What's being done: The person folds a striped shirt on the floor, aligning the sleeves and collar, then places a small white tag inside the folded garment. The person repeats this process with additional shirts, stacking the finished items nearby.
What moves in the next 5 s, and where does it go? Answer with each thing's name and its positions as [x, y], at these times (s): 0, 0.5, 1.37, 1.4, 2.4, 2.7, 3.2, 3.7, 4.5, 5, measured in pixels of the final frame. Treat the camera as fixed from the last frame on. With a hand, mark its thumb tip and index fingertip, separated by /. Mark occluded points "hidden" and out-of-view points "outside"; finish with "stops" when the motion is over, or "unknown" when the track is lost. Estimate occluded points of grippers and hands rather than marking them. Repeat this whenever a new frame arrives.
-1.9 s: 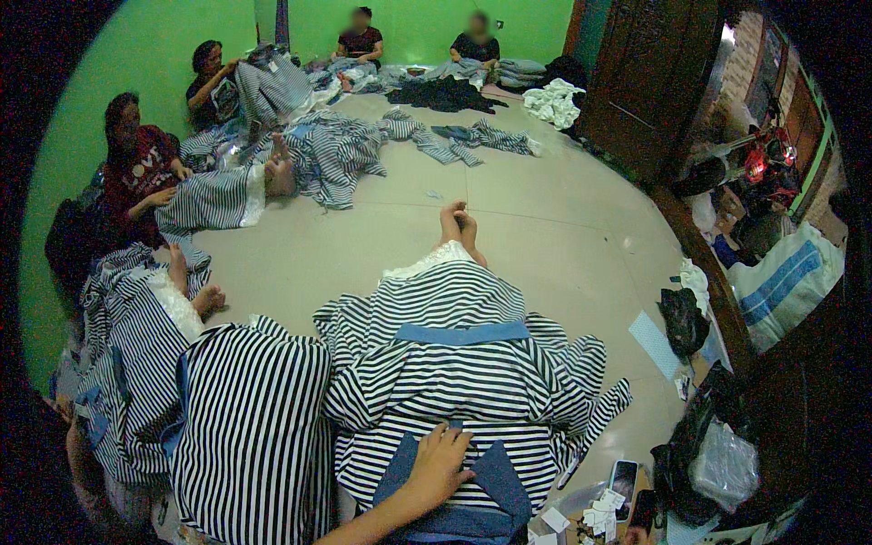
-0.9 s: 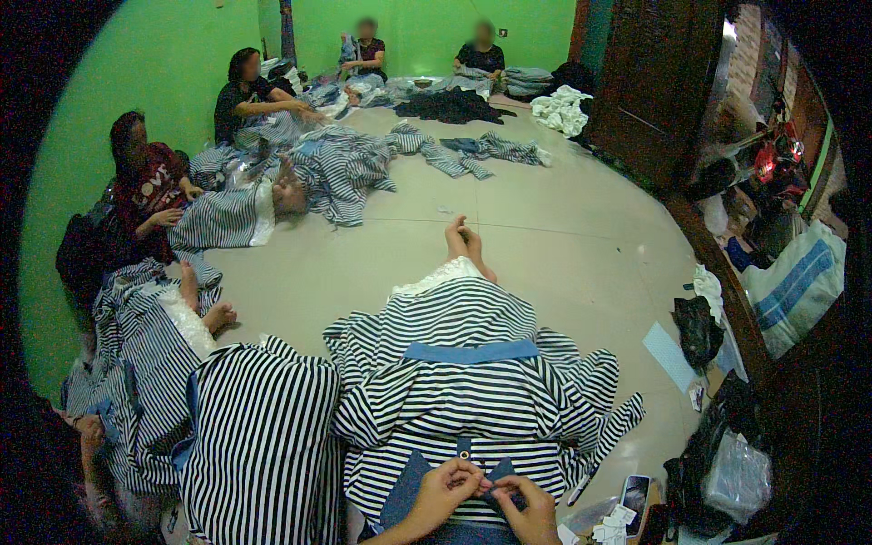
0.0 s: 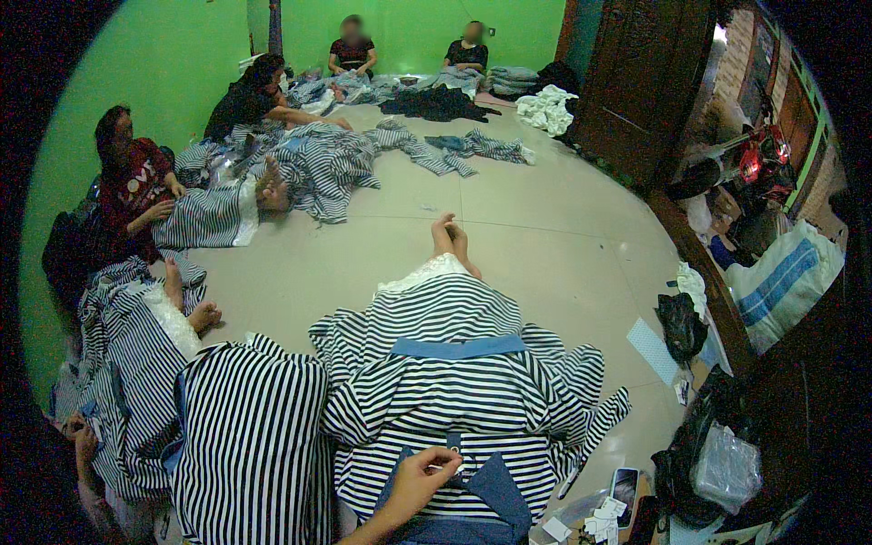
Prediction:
left hand: [458, 463]/[459, 456] [477, 491]/[478, 482] [475, 475]/[474, 469] [474, 477]/[474, 470] [442, 495]/[438, 488] [444, 482]/[445, 459] [439, 481]/[435, 451] outside/[446, 543] [452, 523]/[461, 525] [454, 515]/[459, 513]
right hand: outside [503, 498]/[506, 484] [488, 478]/[487, 468] [488, 478]/[487, 469] [463, 501]/[465, 492] [485, 471]/[485, 466] [466, 467]/[464, 464] [523, 473]/[523, 468] [511, 518]/[513, 513] [507, 513]/[508, 506]

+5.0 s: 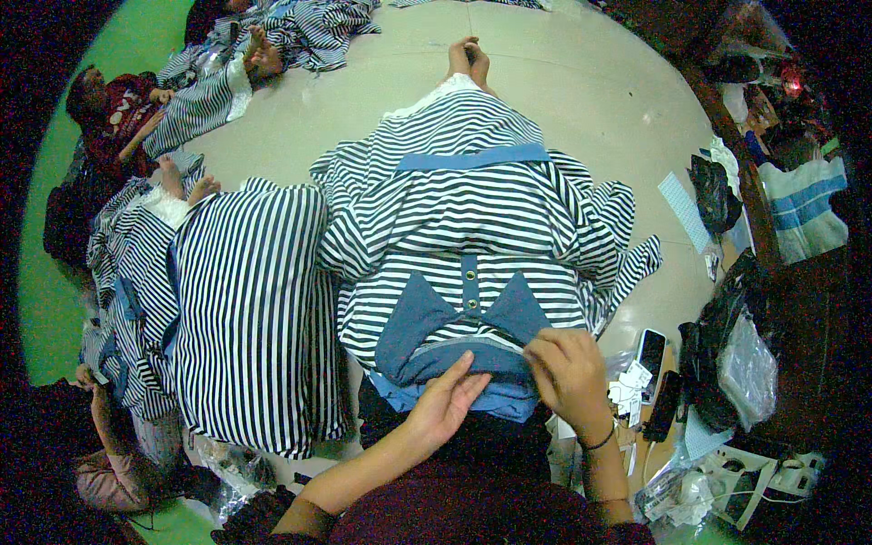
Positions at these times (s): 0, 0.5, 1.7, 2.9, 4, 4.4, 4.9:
white barcode tag: hidden [551, 339] [546, 343] [532, 337] [505, 344] stops
left hand: [468, 361]/[475, 360] [469, 371]/[477, 361] [481, 389]/[476, 373] [488, 375]/[476, 375] [478, 387]/[477, 376] [476, 385]/[474, 378] [466, 381]/[474, 379]
right hand: [529, 359]/[531, 349] [495, 363]/[496, 356] [486, 385]/[486, 376] [479, 376]/[483, 369] [480, 380]/[483, 374] stops

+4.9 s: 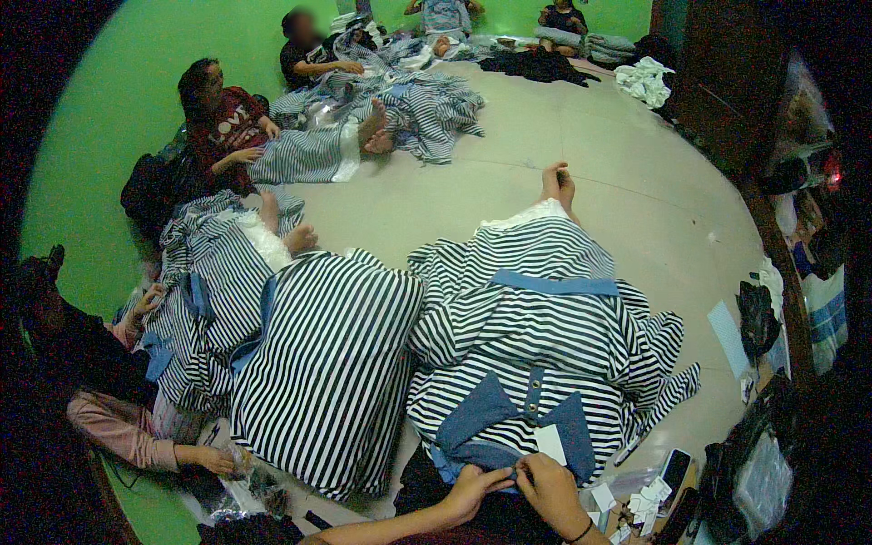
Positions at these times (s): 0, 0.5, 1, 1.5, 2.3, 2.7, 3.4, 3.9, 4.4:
left hand: [510, 470]/[515, 470] [505, 469]/[509, 477] [514, 470]/[509, 452] [507, 474]/[505, 458] [501, 476]/[500, 462] [501, 477]/[502, 463] [502, 472]/[502, 462] [500, 463]/[499, 455] [501, 458]/[497, 451]

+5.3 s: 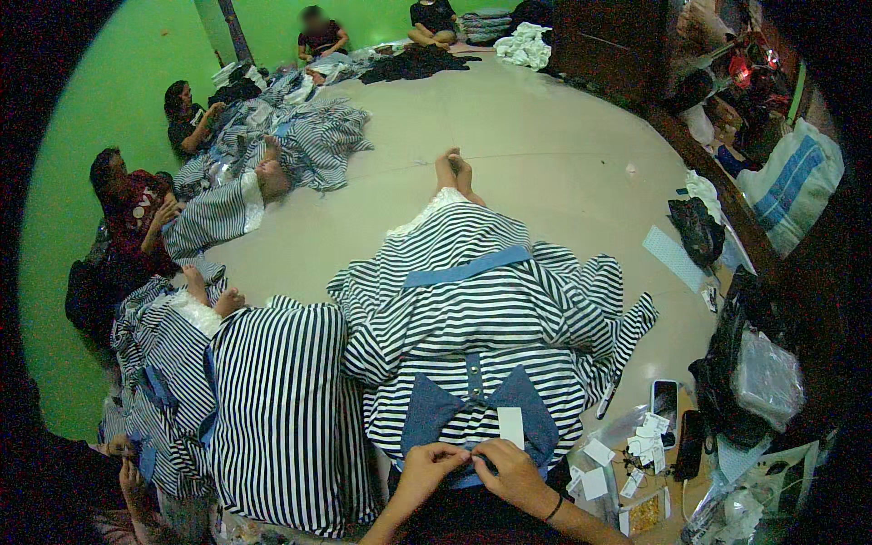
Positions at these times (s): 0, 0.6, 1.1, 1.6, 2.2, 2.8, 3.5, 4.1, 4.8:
striped shirt with dark denim collar: [473, 390] [474, 388] [476, 386] [473, 390] [469, 393] [473, 387] [473, 324] [471, 315] [470, 306]
striped shirt with light blue collar: hidden hidden hidden hidden hidden hidden [462, 374] [462, 374] [472, 403]
white barcode tag: [511, 426] [511, 427] [505, 432] [485, 388] [471, 391] [456, 395] hidden hidden hidden
left hand: [465, 455]/[464, 452] [468, 460]/[464, 456] [481, 472]/[487, 452] [452, 468]/[451, 454] [422, 470]/[413, 448] [404, 449]/[396, 430] [418, 280]/[414, 280] [413, 298]/[403, 281] [421, 470]/[432, 440]
right hand: [477, 461]/[478, 451] [476, 472]/[477, 459] [511, 433]/[529, 401] [495, 384]/[499, 372] [461, 383]/[461, 358] [542, 459]/[545, 439] [518, 264]/[526, 266] [518, 275]/[531, 259] [505, 456]/[503, 409]

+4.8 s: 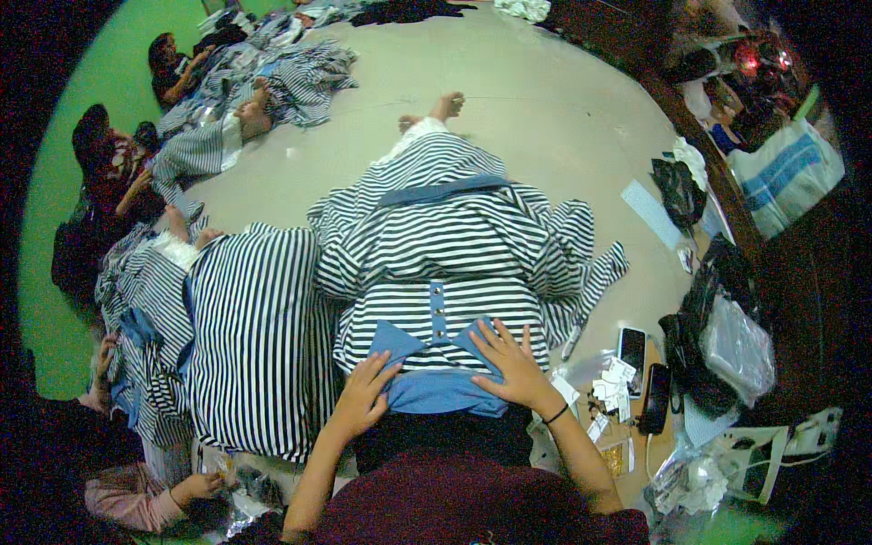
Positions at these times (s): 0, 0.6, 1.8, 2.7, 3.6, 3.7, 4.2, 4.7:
white barcode tag: hidden hidden [563, 391] [492, 383] [431, 315] [432, 314] [451, 292] [462, 301]
left hand: [389, 394]/[401, 363] [351, 369]/[342, 358] [469, 385]/[480, 347] [509, 383]/[516, 377] [436, 319]/[444, 304] [436, 319]/[444, 305] [435, 311]/[432, 295] [455, 313]/[451, 305]
right hand: [472, 383]/[471, 334] [522, 369]/[527, 350] [564, 406]/[577, 390] [508, 405]/[501, 391] [544, 411]/[555, 398] [574, 408]/[586, 396] [609, 461]/[613, 462] [628, 454]/[626, 461]

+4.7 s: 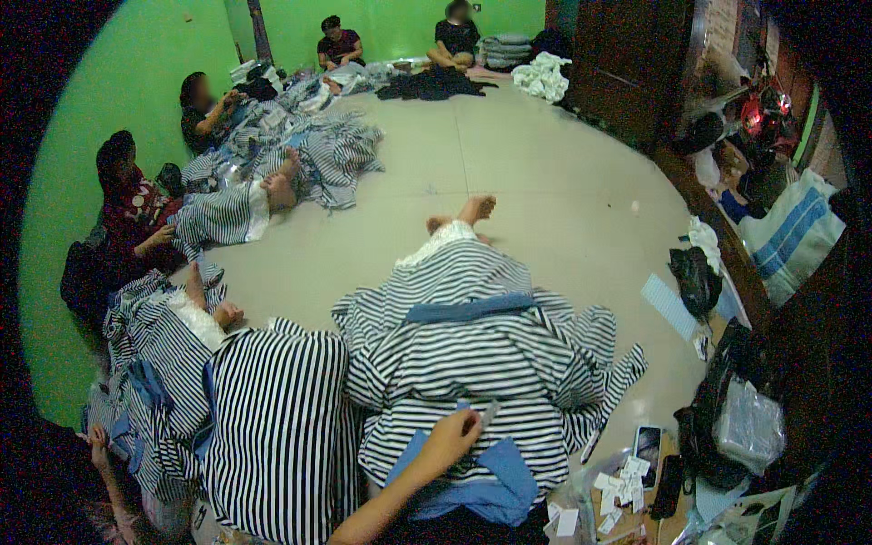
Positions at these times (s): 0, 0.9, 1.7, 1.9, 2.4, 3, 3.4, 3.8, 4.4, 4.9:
white barcode tag: [488, 414] [447, 341] [448, 347] [447, 347] [446, 349] [447, 347] [449, 348] [465, 349] [448, 313] [451, 322]
left hand: [481, 426]/[476, 417] [468, 370]/[465, 365] [466, 382]/[465, 378] [463, 382]/[457, 373] [447, 386]/[435, 387] [437, 366]/[423, 360] [449, 367]/[438, 365] [463, 369]/[458, 365] [446, 335]/[437, 339] [448, 342]/[438, 346]
right hand: [639, 537]/[637, 542] [474, 372]/[476, 365] [476, 380]/[476, 378] [473, 381]/[472, 378] [462, 394]/[462, 386] [471, 393]/[472, 389] [486, 382]/[489, 378] [479, 376]/[481, 366] [480, 370]/[486, 356] [477, 370]/[481, 366]

